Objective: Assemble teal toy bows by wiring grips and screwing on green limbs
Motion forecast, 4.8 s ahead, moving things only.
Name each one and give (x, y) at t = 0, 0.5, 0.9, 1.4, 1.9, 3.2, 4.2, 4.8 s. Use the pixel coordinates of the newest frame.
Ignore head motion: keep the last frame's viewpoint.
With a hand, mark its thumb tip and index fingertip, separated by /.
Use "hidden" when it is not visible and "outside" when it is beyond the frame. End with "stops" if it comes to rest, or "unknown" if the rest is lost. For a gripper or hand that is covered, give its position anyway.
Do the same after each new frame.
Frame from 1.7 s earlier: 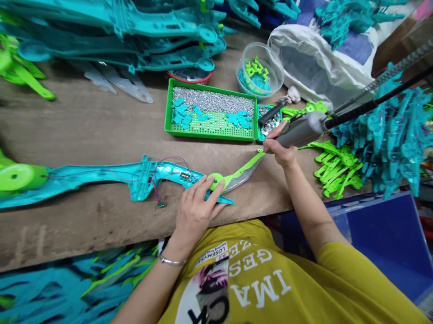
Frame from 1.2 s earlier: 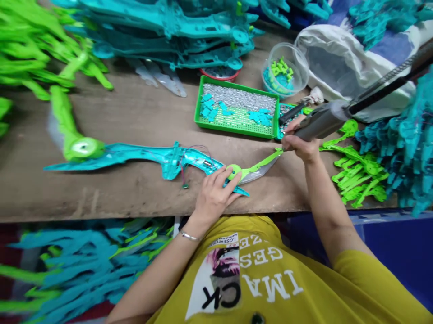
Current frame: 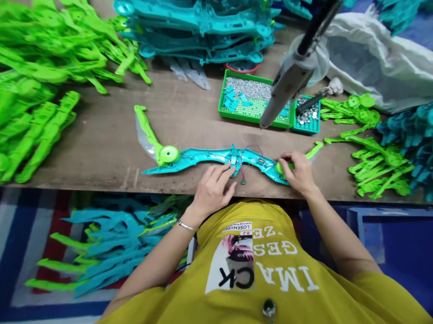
teal bow body with green limbs: (234, 159) (240, 165) (242, 165) (242, 164) (241, 164) (238, 160) stops
left hand: (231, 181)/(235, 169) (248, 156)/(251, 159) (251, 158)/(251, 161) (247, 163)/(250, 161) (245, 160)/(248, 158) (243, 172)/(245, 165) (246, 160)/(249, 130) (246, 161)/(243, 140)
right hand: (279, 161)/(279, 162) (285, 163)/(283, 164) (285, 162)/(284, 162) (271, 172)/(266, 174) (254, 180)/(252, 174) (253, 160)/(249, 157) (254, 164)/(254, 144) (260, 154)/(252, 141)

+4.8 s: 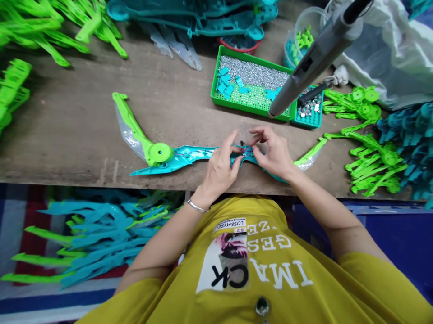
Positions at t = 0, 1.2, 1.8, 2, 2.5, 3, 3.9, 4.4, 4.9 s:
left hand: (241, 157)/(239, 132) (243, 154)/(243, 146) (247, 157)/(242, 158) (244, 159)/(246, 151) (246, 154)/(247, 152) (245, 156)/(247, 157) (236, 178)/(246, 158) stops
right hand: (257, 149)/(249, 134) (253, 152)/(240, 145) (253, 154)/(250, 156) (257, 150)/(252, 153) (257, 151)/(252, 154) (257, 146)/(252, 150) (245, 148)/(242, 150) (245, 142)/(241, 141) (244, 152)/(244, 142)

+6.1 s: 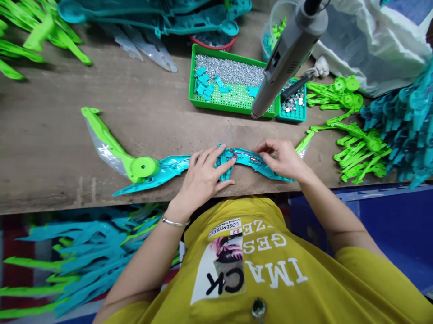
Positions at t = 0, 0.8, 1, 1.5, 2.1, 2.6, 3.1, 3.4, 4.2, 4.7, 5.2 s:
teal bow body with green limbs: (225, 161) (222, 160) (222, 161) (222, 160) (224, 161) (232, 160) (230, 160) (232, 161) (232, 155) stops
left hand: (231, 181)/(235, 160) (232, 180)/(240, 160) (232, 180)/(241, 160) (231, 180)/(238, 160) (233, 180)/(240, 160) (237, 185)/(239, 171) (239, 185)/(239, 171) (234, 181)/(229, 160) (249, 180)/(247, 162) stops
right hand: (263, 154)/(255, 153) (259, 156)/(252, 155) (259, 157)/(253, 157) (266, 163)/(257, 161) (260, 170)/(255, 162) (252, 167)/(240, 158) (252, 166)/(242, 158) (252, 165)/(243, 159) (254, 165)/(242, 159) (245, 149)/(233, 148) outside

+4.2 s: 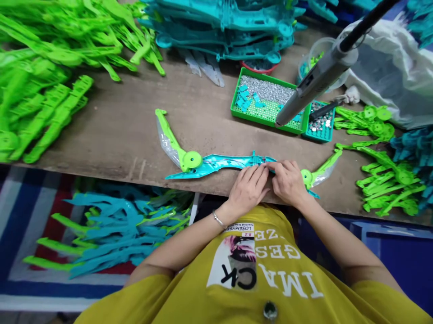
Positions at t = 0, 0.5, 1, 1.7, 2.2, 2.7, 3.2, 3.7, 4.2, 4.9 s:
teal bow body with green limbs: (256, 162) (253, 161) (254, 163) (254, 162) (235, 166) (249, 162) (256, 164) (254, 167) (245, 169) (246, 171)
teal bow cover shell: hidden hidden (220, 20) (209, 28) (178, 140) (317, 170) (313, 168) (282, 152) (263, 160) (259, 165)
left hand: (268, 188)/(269, 170) (267, 188)/(267, 170) (267, 188)/(267, 170) (266, 188)/(268, 169) (261, 183)/(265, 173) (258, 182)/(270, 168) (257, 182)/(269, 170) (256, 186)/(268, 173) (257, 186)/(266, 174) (250, 195)/(262, 189)
right hand: (275, 174)/(265, 167) (270, 158)/(260, 155) (233, 34)/(228, 15) (223, 15)/(222, 21) (225, 140)/(198, 125) (324, 181)/(318, 169) (318, 178)/(318, 167) (285, 167)/(283, 152) (274, 169)/(268, 157) (268, 174)/(259, 160)

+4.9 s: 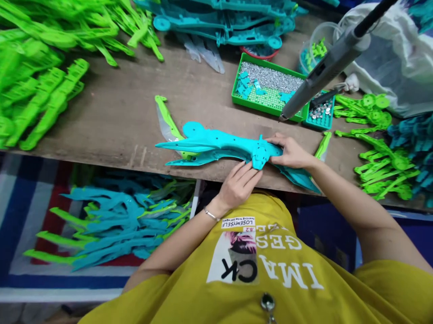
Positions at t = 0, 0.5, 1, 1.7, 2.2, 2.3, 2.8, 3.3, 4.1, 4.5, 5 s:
teal bow body with green limbs: (247, 157) (255, 160) (255, 160) (254, 160) (251, 164) (251, 164) (251, 160) (245, 161) (239, 154) (235, 148) (234, 147)
teal bow cover shell: (260, 152) (258, 156) (255, 157) (255, 157) (254, 161) (255, 160) (256, 157) (251, 158) (246, 149) (245, 143) (246, 143)
left hand: (252, 181)/(263, 175) (178, 163)/(173, 155) (159, 134)/(165, 141) (206, 128)/(208, 116) (255, 157)/(255, 147) (255, 159)/(255, 147) (268, 157)/(262, 149) (277, 156)/(260, 155) (291, 170)/(278, 179) (292, 162)/(278, 163) (292, 166)/(276, 169)
right hand: (269, 160)/(260, 147) (269, 162)/(257, 147) (264, 164)/(256, 149) (263, 168)/(255, 142) (256, 179)/(254, 176) (256, 173)/(254, 172) (254, 164)/(251, 165) (285, 159)/(278, 167) (274, 143)/(275, 157) (294, 137)/(289, 145) (309, 149)/(305, 144)

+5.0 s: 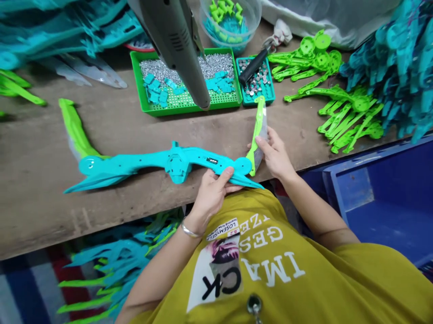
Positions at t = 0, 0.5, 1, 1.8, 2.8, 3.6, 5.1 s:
gray electric screwdriver: (176, 40) (176, 40) (176, 40) (176, 40) (174, 19) (187, 14) (176, 155)
teal bow body with green limbs: (177, 167) (180, 167) (182, 164) (174, 166) (127, 151) (130, 150) (128, 153)
teal bow cover shell: (177, 162) (181, 163) (183, 160) (174, 162) (124, 145) (127, 145) (125, 149)
left hand: (237, 166)/(232, 169) (239, 170)/(232, 173) (231, 169)/(224, 172) (232, 165)/(225, 167) (196, 158)/(201, 159) (195, 159)/(200, 158) (189, 160)/(194, 157)
right hand: (252, 137)/(255, 128) (236, 168)/(245, 152) (246, 180)/(262, 131) (242, 184)/(245, 190) (171, 79)/(168, 44) (162, 34)/(176, 45) (173, 195)/(181, 183)

